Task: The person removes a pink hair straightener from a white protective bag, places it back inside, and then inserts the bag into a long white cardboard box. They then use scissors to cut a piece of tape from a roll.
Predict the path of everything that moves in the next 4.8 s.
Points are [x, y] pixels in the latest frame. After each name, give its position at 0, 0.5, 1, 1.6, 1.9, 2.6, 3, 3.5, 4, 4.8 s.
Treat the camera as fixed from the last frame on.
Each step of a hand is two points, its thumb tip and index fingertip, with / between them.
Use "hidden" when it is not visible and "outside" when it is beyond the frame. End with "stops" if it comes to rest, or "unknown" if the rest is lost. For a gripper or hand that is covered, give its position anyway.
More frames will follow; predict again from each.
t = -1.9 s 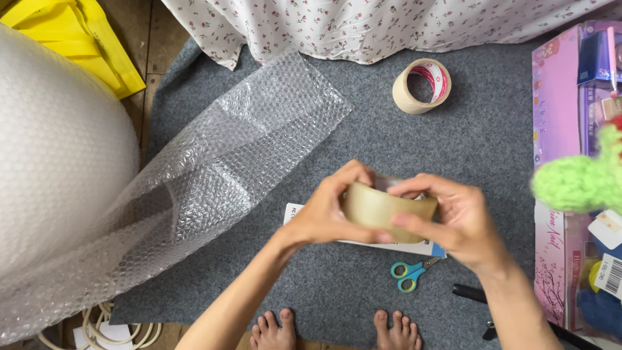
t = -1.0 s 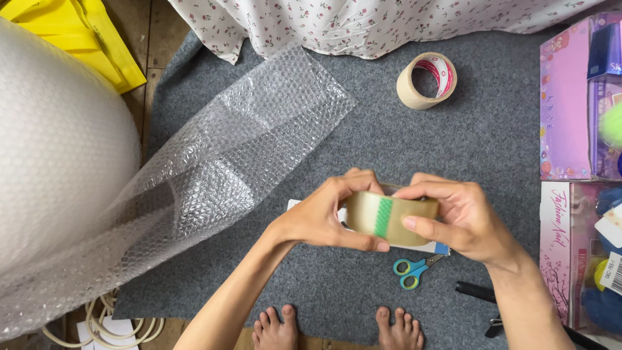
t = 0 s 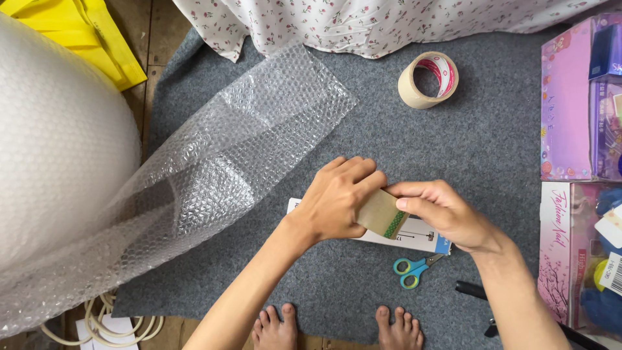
clear packing tape roll: [381, 211] [384, 212] [389, 211] [390, 210] [393, 209] [383, 214] [381, 219] [390, 223] [382, 196] [384, 188]
blue-handled scissors: [416, 267] [416, 267] [416, 267] [416, 267] [416, 267] [416, 267] [416, 267] [416, 267] [416, 267] [432, 287]
left hand: [363, 222]/[380, 186] [370, 223]/[380, 185] [373, 225]/[386, 184] [376, 221]/[386, 181] [377, 220]/[385, 182] [367, 224]/[379, 187] [364, 220]/[377, 194] [381, 209]/[398, 179] [389, 185]/[393, 170] [390, 166]/[386, 160]
right hand: [400, 205]/[381, 208] [407, 202]/[383, 202] [414, 199]/[387, 198] [417, 198]/[389, 192] [414, 212]/[392, 187] [410, 208]/[413, 201] [410, 222]/[414, 218] [412, 207]/[429, 211] [396, 185]/[403, 185] [417, 282]/[434, 272]

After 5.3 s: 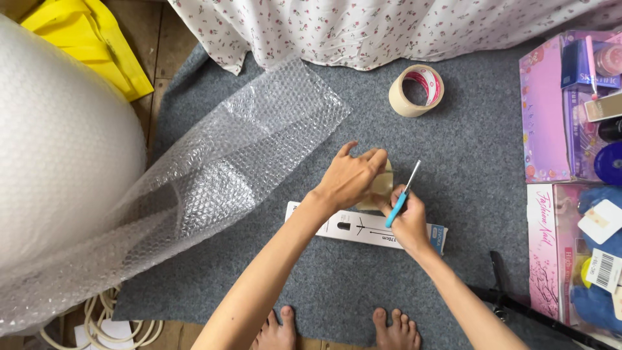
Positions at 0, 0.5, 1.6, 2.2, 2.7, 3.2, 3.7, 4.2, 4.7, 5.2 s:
blue-handled scissors: [402, 197] [399, 186] [438, 178] [420, 160] [422, 159] [426, 158] [421, 159] [410, 152] [408, 153] [451, 157]
left hand: [378, 188]/[379, 163] [376, 182]/[378, 160] [382, 181]/[383, 145] [384, 181]/[385, 143] [384, 179]/[384, 142] [385, 178]/[384, 141] [385, 179]/[383, 141] [385, 178]/[383, 140] [385, 180]/[383, 141] [389, 181]/[383, 133]
right hand: [376, 198]/[395, 206] [373, 192]/[384, 198] [427, 217]/[437, 187] [418, 198]/[434, 173] [421, 193]/[434, 178] [423, 192]/[430, 183] [422, 201]/[427, 183] [407, 194]/[416, 177] [402, 190]/[419, 175] [445, 182]/[446, 159]

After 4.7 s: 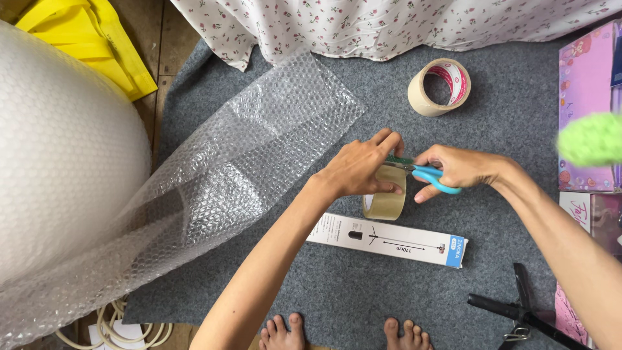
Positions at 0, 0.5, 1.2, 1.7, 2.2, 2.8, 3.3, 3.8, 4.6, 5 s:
blue-handled scissors: [424, 172] [472, 168] [479, 199] [479, 199] [479, 199] [479, 199] [479, 199] [479, 199] [479, 199] [464, 186]
small green strip of tape: hidden [401, 150] hidden hidden hidden hidden hidden [505, 165] stops
left hand: [398, 194]/[395, 152] [402, 197]/[395, 143] [401, 210]/[404, 147] [403, 204]/[396, 138] [399, 202]/[398, 178] [383, 177]/[389, 175] [377, 173]/[384, 168] [385, 174]/[386, 162] [389, 179]/[397, 160] [382, 183]/[399, 157]
right hand: [416, 205]/[435, 187] [464, 189]/[465, 164] [405, 157]/[407, 131] [441, 156]/[437, 164] [472, 142]/[467, 140] [499, 160]/[507, 156] [465, 171]/[473, 167] [384, 196]/[378, 189] [389, 197]/[382, 193] [464, 194]/[466, 166]

